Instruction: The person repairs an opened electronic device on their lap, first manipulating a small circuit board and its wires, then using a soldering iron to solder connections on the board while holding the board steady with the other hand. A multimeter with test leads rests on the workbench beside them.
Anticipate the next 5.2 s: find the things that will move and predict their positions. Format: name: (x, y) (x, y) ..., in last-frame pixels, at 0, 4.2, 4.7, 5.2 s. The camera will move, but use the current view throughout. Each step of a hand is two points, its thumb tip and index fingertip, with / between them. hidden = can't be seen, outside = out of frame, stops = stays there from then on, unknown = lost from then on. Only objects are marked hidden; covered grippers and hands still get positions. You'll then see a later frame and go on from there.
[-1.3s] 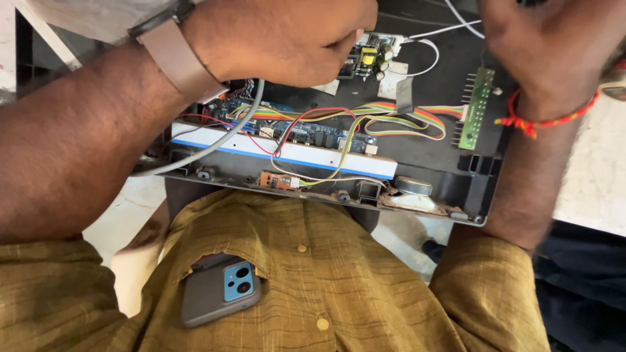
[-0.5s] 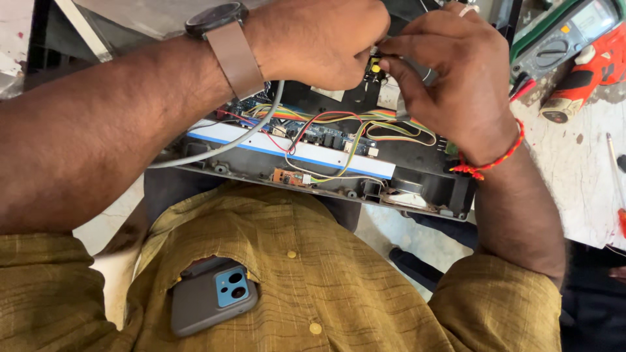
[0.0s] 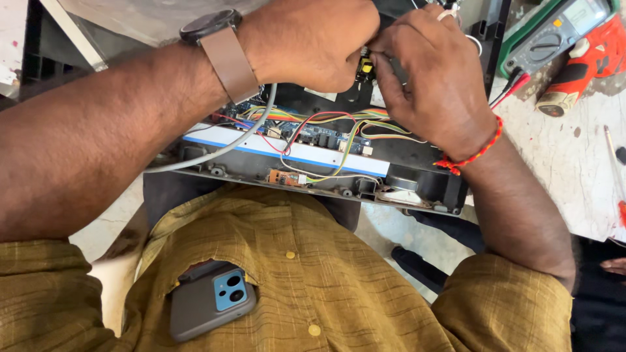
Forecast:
narrow circuit board with white wires: (360, 66) (321, 76) stops
grey power cord: (240, 140) hidden hidden (249, 122)

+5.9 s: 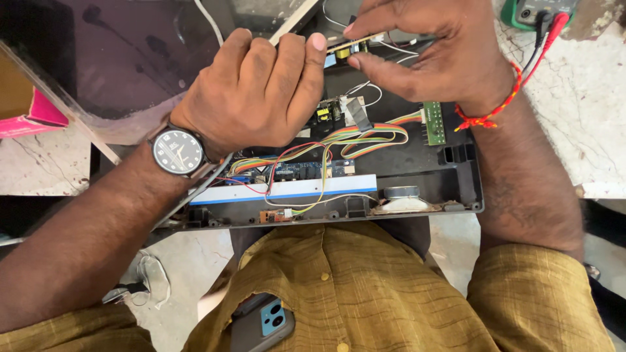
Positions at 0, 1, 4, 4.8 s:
left hand: (300, 56)/(311, 35) (300, 62)/(307, 22) (298, 83)/(309, 41) (302, 72)/(315, 38)
right hand: (365, 61)/(362, 40) (381, 43)/(369, 38) (381, 70)/(384, 30) (378, 67)/(370, 38)

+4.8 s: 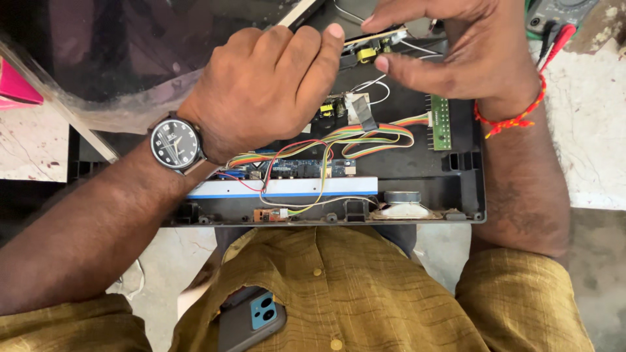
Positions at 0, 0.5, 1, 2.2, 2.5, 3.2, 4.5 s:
black-backed power supply board: (344, 51) (348, 51) (354, 52) (352, 58) (351, 61) (351, 63) (340, 67)
left hand: (308, 64)/(327, 27) (312, 62)/(335, 25) (316, 68)/(338, 30) (314, 67)/(335, 29) (316, 82)/(335, 32) (320, 84)/(339, 33) (328, 99)/(332, 40)
right hand: (388, 64)/(383, 32) (396, 54)/(384, 38) (403, 52)/(388, 38) (400, 55)/(383, 42) (401, 54)/(384, 39) (403, 54)/(389, 42) (397, 44)/(387, 26)

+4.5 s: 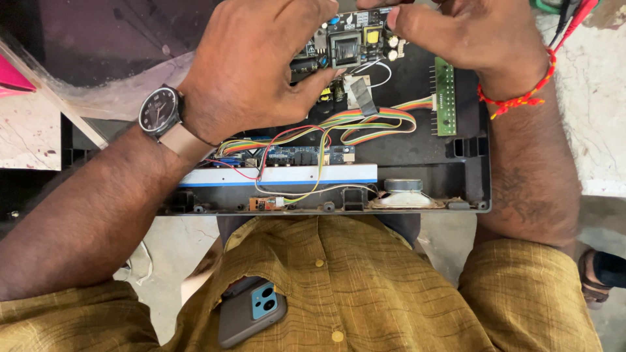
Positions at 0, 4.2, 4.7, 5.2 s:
left hand: (321, 81)/(325, 14) (226, 258)/(189, 261) (233, 277)/(230, 244) (232, 281)/(233, 249)

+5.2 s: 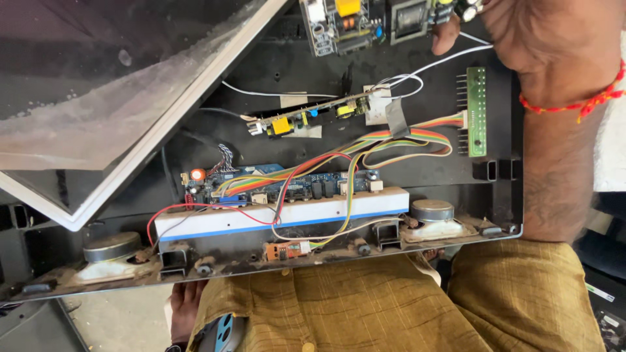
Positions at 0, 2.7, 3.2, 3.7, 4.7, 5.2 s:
black-backed power supply board: hidden (389, 113) (390, 116) (369, 78) (337, 198) (320, 164)
left hand: (217, 292)/(214, 257) (306, 190)/(308, 167) (308, 200)/(304, 190) (280, 206)/(312, 184) (367, 318)/(247, 217) (349, 252)/(326, 199)

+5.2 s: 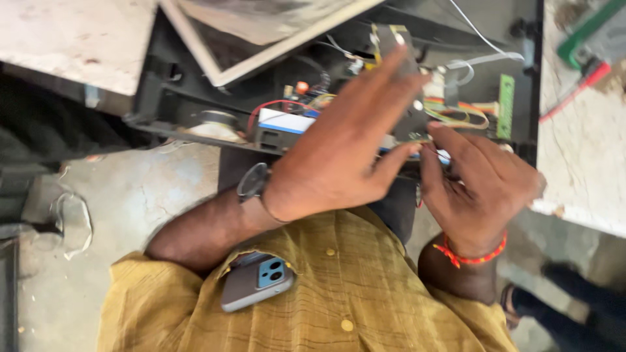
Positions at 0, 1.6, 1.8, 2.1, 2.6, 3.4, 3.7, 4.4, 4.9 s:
blue-handled soldering iron: hidden hidden hidden outside (613, 273) (544, 297) (527, 322) (560, 295) (585, 276)
right hand: (428, 144)/(437, 124) (401, 206)/(431, 161) (447, 212)/(473, 162) (518, 211)/(577, 187) (541, 251)/(601, 237) (606, 334)/(594, 299) (571, 327)/(530, 302) outside outside/(623, 283)

